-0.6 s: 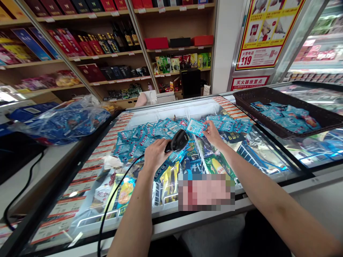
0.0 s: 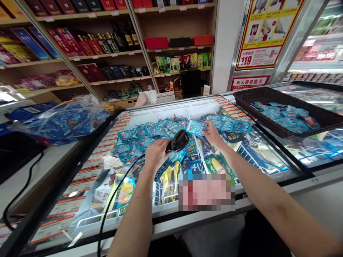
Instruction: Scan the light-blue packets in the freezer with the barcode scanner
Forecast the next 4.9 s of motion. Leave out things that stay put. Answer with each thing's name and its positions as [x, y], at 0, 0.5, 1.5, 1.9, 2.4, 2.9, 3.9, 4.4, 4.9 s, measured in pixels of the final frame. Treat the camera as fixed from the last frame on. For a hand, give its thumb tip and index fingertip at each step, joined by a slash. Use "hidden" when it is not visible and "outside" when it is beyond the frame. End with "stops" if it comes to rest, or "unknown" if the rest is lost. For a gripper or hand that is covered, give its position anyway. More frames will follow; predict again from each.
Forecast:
black corded barcode scanner: [178, 141] [170, 137] [162, 133] [157, 133] [163, 134] [174, 139] [182, 144] [182, 144] [174, 138]
light-blue packet: [196, 128] [203, 126] hidden hidden hidden hidden hidden hidden hidden
light-blue packet: hidden hidden hidden [179, 132] [186, 134] [192, 135] [198, 131] [198, 131] [205, 130]
left hand: [172, 149]/[172, 142] [166, 146]/[164, 139] [160, 143]/[155, 137] [156, 142]/[151, 137] [161, 143]/[157, 138] [170, 146]/[168, 141] [175, 151]/[175, 144] [175, 151]/[176, 144] [169, 147]/[168, 140]
right hand: [204, 132]/[203, 124] [209, 128]/[211, 121] [198, 134]/[200, 129] [189, 141]/[186, 131] [192, 140]/[192, 139] [196, 140]/[196, 129] [204, 136]/[202, 126] [203, 136]/[201, 126] [209, 135]/[211, 125]

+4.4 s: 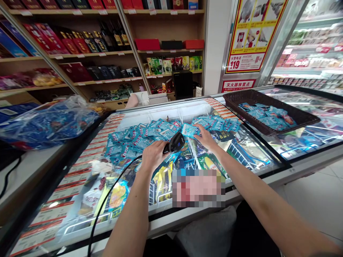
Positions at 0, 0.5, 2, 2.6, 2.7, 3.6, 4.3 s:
black corded barcode scanner: [175, 143] [167, 138] [154, 134] [168, 138] [171, 140] [175, 142] [171, 140]
light-blue packet: [190, 131] [197, 130] hidden hidden hidden hidden hidden
light-blue packet: hidden hidden [178, 139] [187, 131] [187, 130] [187, 129] [190, 129]
left hand: [169, 151]/[169, 144] [162, 147]/[161, 141] [153, 143]/[148, 138] [163, 146]/[161, 140] [165, 147]/[163, 142] [169, 149]/[168, 142] [166, 147]/[164, 142]
right hand: [196, 135]/[193, 126] [201, 134]/[203, 125] [183, 141]/[186, 135] [192, 133]/[193, 126] [193, 132]/[193, 125] [194, 132]/[194, 125] [197, 131]/[195, 123]

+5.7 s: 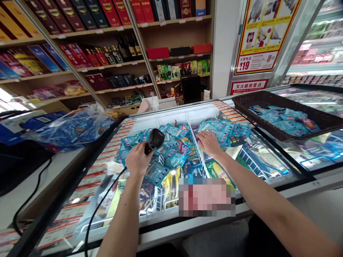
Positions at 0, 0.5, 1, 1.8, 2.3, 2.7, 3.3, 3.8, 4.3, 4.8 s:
black corded barcode scanner: [154, 140] [146, 142] [148, 143] [160, 146] [171, 151] [173, 152] [171, 151] [159, 145] stops
light-blue packet: hidden hidden [169, 148] [185, 139] [187, 138] [187, 138] [187, 138] [197, 136] hidden hidden
left hand: [153, 149]/[149, 144] [145, 150]/[141, 145] [146, 152]/[142, 147] [155, 155]/[153, 148] [164, 159]/[164, 151] [166, 160]/[165, 152] [164, 159]/[164, 151] [155, 155]/[153, 148] stops
right hand: [200, 140]/[196, 136] [193, 145]/[188, 142] [171, 150]/[171, 144] [189, 143]/[188, 133] [193, 139]/[192, 134] [193, 139]/[192, 134] [194, 138]/[193, 132] [201, 137]/[201, 131] [186, 150]/[182, 144] [185, 153]/[184, 144]

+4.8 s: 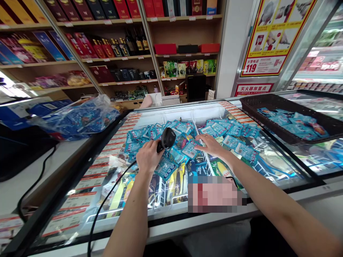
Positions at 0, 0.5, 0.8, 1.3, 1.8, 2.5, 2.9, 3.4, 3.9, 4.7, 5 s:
black corded barcode scanner: [167, 139] [172, 142] [177, 144] [180, 146] [182, 146] [183, 147] [176, 142] [166, 138] [164, 138] [168, 140] [169, 141]
light-blue packet: [191, 148] [196, 143] [198, 136] [199, 133] [198, 133] [198, 133] [208, 131] hidden hidden hidden hidden
left hand: [164, 148]/[160, 142] [168, 150]/[166, 144] [171, 152]/[170, 145] [173, 153]/[173, 146] [174, 153]/[174, 146] [176, 154]/[176, 147] [171, 151]/[169, 144] [163, 147]/[160, 141] [161, 148]/[157, 142] [165, 149]/[161, 143] [165, 149]/[163, 143]
right hand: [195, 148]/[193, 140] [198, 146]/[198, 133] [204, 135]/[207, 132] [206, 133]/[209, 131] [206, 133]/[209, 131] [206, 133]/[209, 131] [215, 130]/[214, 126] [209, 134]/[208, 134] [190, 137]/[187, 130] [190, 136]/[189, 126] [189, 142]/[192, 128]

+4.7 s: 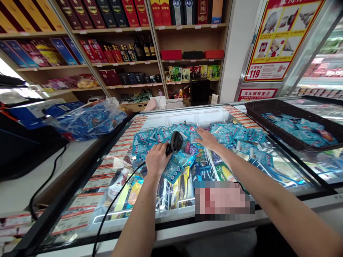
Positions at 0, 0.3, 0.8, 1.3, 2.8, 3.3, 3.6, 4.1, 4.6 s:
black corded barcode scanner: [175, 143] [177, 144] [185, 148] [188, 148] [175, 142] [167, 141] [167, 141] [179, 145] [192, 143]
light-blue packet: [195, 136] [195, 138] [203, 137] [203, 137] [217, 136] hidden hidden hidden hidden
light-blue packet: hidden hidden hidden hidden [172, 171] [172, 171] [171, 171] [204, 142] [208, 135]
left hand: [172, 151]/[169, 145] [173, 152]/[171, 146] [179, 155]/[179, 148] [182, 156]/[181, 148] [172, 151]/[169, 144] [164, 150]/[161, 143] [164, 151]/[162, 144] [174, 153]/[172, 146] [186, 150]/[186, 144]
right hand: [196, 139]/[195, 130] [195, 145]/[198, 131] [208, 137]/[210, 139] [209, 137]/[209, 135] [222, 137]/[225, 130] [179, 161]/[186, 159] [170, 178]/[178, 161] [206, 146]/[208, 138] [213, 137]/[214, 131]

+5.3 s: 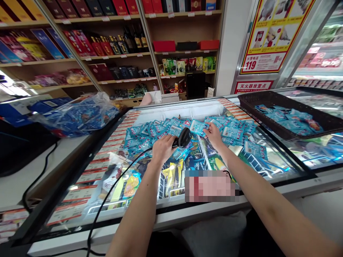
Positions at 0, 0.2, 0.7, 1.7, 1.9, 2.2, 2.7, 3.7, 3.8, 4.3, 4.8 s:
black corded barcode scanner: [183, 138] [183, 138] [184, 139] [177, 136] [167, 130] [164, 131] [163, 130] [176, 136] [177, 137] [182, 139] [182, 139]
light-blue packet: hidden hidden hidden hidden hidden hidden [170, 141] [196, 130] stops
left hand: [177, 145]/[177, 138] [177, 145]/[177, 138] [178, 146]/[178, 139] [172, 142]/[170, 136] [164, 139]/[161, 134] [162, 139]/[158, 134] [161, 139]/[157, 134] [171, 143]/[170, 137] [171, 144]/[171, 138] [176, 146]/[176, 140] [175, 146]/[176, 139]
right hand: [204, 129]/[204, 123] [204, 129]/[204, 124] [203, 130]/[204, 124] [209, 129]/[209, 122] [211, 128]/[211, 122] [199, 136]/[199, 134] [179, 149]/[173, 141] [199, 135]/[200, 128] [200, 134]/[201, 126] stops

